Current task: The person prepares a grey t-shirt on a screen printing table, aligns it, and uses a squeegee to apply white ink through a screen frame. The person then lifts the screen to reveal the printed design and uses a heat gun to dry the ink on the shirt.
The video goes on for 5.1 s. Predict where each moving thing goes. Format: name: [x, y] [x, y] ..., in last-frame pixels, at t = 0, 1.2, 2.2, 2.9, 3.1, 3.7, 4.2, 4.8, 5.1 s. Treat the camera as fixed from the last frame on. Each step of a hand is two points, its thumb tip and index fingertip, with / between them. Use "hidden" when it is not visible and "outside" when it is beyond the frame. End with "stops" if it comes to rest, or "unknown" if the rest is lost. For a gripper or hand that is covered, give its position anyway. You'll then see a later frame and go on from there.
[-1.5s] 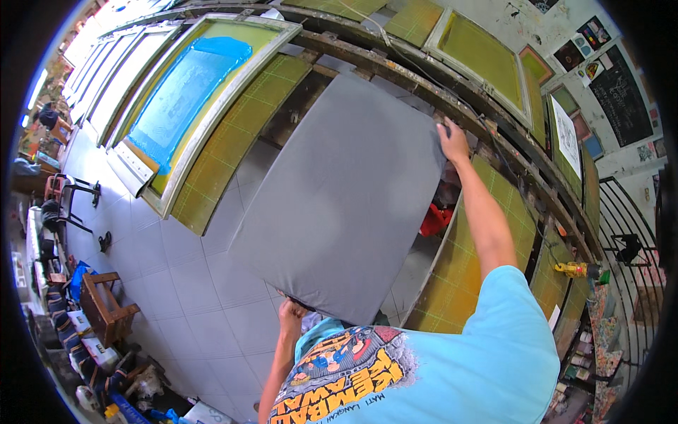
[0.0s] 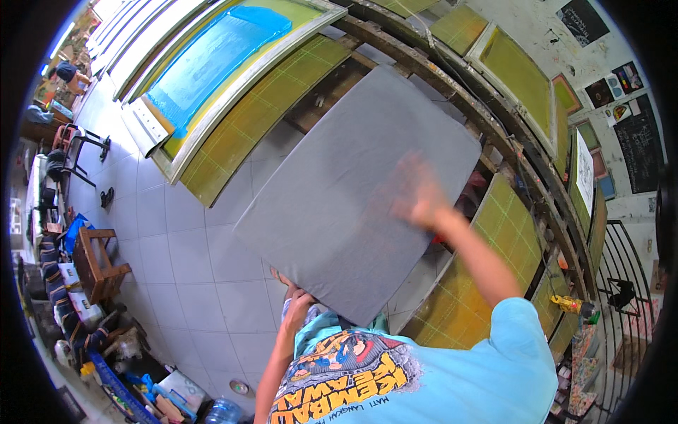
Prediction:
grey t-shirt on a board: [360, 191] [355, 194] [354, 203] [353, 185] stops
left hand: [312, 299]/[319, 288] [293, 259]/[308, 247] [315, 271]/[320, 264] [265, 294]/[280, 307] [228, 331]/[244, 331] [154, 296]/[165, 294] [127, 266]/[136, 265] [106, 263]/[114, 259] [88, 242]/[96, 239]
right hand: [397, 205]/[405, 168] [358, 98]/[375, 74] [365, 245]/[373, 206] [404, 93]/[423, 81] [352, 130]/[371, 104] [208, 262]/[212, 239] [190, 255]/[201, 240] [97, 183]/[104, 174] [93, 170]/[100, 163]

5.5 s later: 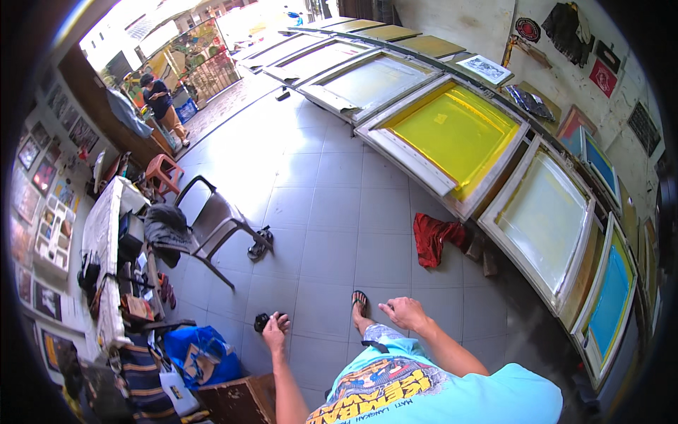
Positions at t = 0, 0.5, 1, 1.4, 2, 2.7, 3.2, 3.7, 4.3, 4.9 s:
screen frame with white ink: [369, 84] [369, 84] [369, 84] [372, 87] [374, 92] [390, 143] [370, 330] outside outside hidden
metal squeegee with white ink: [328, 101] [328, 101] [328, 101] [328, 101] [328, 104] [295, 133] [292, 253] [366, 389] outside outside
left hand: [271, 316]/[278, 312] [251, 234]/[261, 236] [275, 101]/[279, 103] [309, 96]/[309, 99] [313, 94]/[313, 100] [339, 94]/[332, 102] [372, 206]/[368, 212] [462, 371]/[456, 361] outside/[525, 421] [584, 403]/[573, 402]
right hand: [380, 307]/[388, 306] [345, 159]/[352, 156] [363, 113]/[381, 114] [373, 114]/[393, 122] [383, 104]/[387, 128] [296, 232]/[306, 243] [238, 362]/[259, 363] outside outside unknown

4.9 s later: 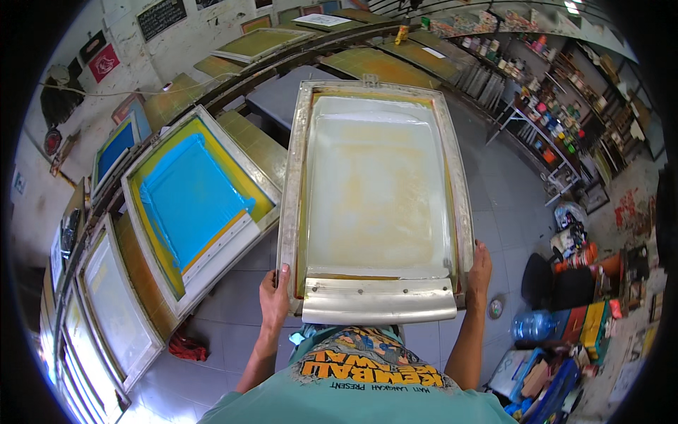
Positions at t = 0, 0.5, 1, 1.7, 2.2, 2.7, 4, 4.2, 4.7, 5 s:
screen frame with white ink: [376, 193] [352, 124] [335, 105] [334, 102] stops
metal squeegee with white ink: [378, 301] [395, 176] [380, 138] [380, 138] [371, 133] [365, 126] [381, 141] [386, 144] [320, 103] [291, 83]
left hand: [286, 267]/[288, 279] [312, 194]/[320, 215] [316, 166]/[325, 181] [315, 172]/[319, 183] [362, 135]/[348, 123] [337, 140]/[336, 129] [364, 154]/[357, 142] [369, 156]/[361, 144] [300, 121]/[299, 107] [278, 96]/[270, 94]
right hand: [481, 246]/[476, 242] [422, 120]/[420, 129] [391, 92]/[392, 104] [395, 111]/[391, 100] [395, 119]/[389, 116] [387, 104]/[385, 102] [398, 118]/[396, 117] [403, 119]/[401, 118] [342, 89]/[340, 89] [317, 77]/[314, 73]

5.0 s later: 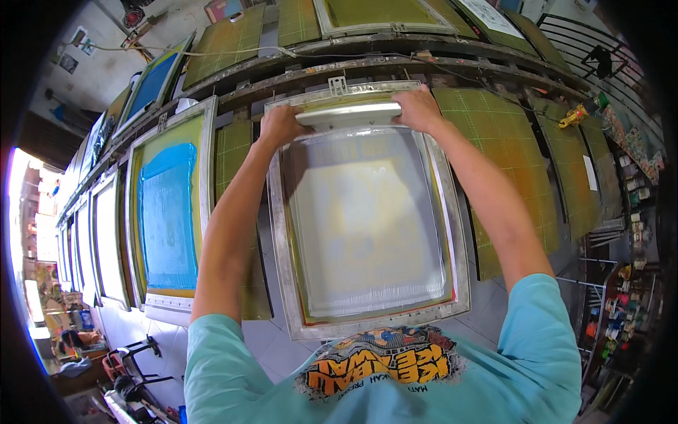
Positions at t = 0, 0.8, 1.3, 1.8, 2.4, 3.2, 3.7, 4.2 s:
metal squeegee with white ink: [347, 112] [380, 315] [374, 269] [346, 115] [383, 327] [340, 107] [376, 309] [377, 312]
left hand: [311, 131]/[304, 117] [331, 327]/[337, 316] [320, 287]/[330, 268] [307, 138]/[296, 124] [337, 339]/[339, 326] [305, 123]/[297, 110] [326, 330]/[334, 312] [297, 311]/[286, 305]
right hand: [397, 119]/[398, 109] [435, 306]/[433, 304] [424, 256]/[425, 255] [397, 122]/[397, 109] [436, 317]/[434, 313] [394, 114]/[393, 100] [434, 308]/[423, 298] [451, 295]/[464, 273]

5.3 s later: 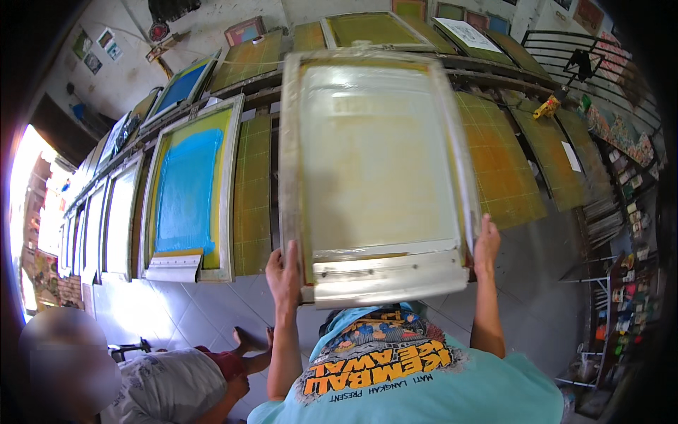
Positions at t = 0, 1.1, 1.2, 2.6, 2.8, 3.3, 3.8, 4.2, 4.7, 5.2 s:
screen frame with white ink: [378, 175] [530, 292] [528, 287] [178, 263] [152, 256] [126, 267] [108, 273] [103, 252] [87, 276] [83, 274]
metal squeegee with white ink: [388, 278] [473, 373] [473, 372] [203, 354] [177, 331] [140, 313] [112, 320] [100, 296] [85, 305] [78, 306]
left hand: [295, 242]/[297, 252] [468, 325]/[444, 310] [463, 327]/[439, 313] [146, 347]/[160, 347] [133, 341]/[147, 343] [118, 339]/[129, 339] [98, 330]/[105, 337] [90, 306]/[97, 311] [82, 323]/[88, 328] [75, 313]/[79, 320]
right hand: [486, 217]/[478, 225] [552, 374]/[547, 371] [554, 369]/[549, 366] [221, 288]/[240, 273] [187, 260]/[204, 251] [147, 244]/[157, 239] [121, 271]/[131, 265] [109, 245]/[119, 241] [89, 261]/[97, 259] [81, 272]/[90, 268]

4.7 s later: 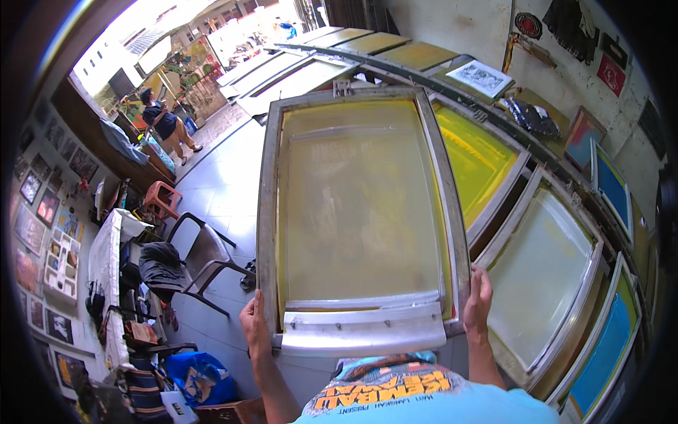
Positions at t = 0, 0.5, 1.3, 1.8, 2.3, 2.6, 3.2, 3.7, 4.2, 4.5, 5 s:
screen frame with white ink: [358, 217] [323, 177] [346, 135] [354, 137] [353, 136] [352, 135] [361, 132] [355, 115] [355, 115] hidden hidden
metal squeegee with white ink: [363, 330] [273, 240] [279, 150] [283, 144] [284, 142] [286, 149] [290, 145] [290, 145] hidden hidden hidden
left hand: [257, 293]/[266, 312] [225, 207]/[223, 225] [270, 122]/[268, 134] [285, 119]/[276, 130] [284, 119]/[274, 130] [286, 124]/[286, 134] [292, 126]/[293, 125] [309, 145]/[315, 145] [395, 318]/[397, 321] [475, 422]/[477, 420] outside
right hand: [477, 274]/[470, 269] [387, 225]/[398, 228] [334, 156]/[352, 173] [336, 155]/[350, 178] [339, 158]/[351, 177] [338, 153]/[352, 174] [333, 150]/[353, 166] [309, 232]/[323, 238] [361, 392]/[369, 396] outside outside

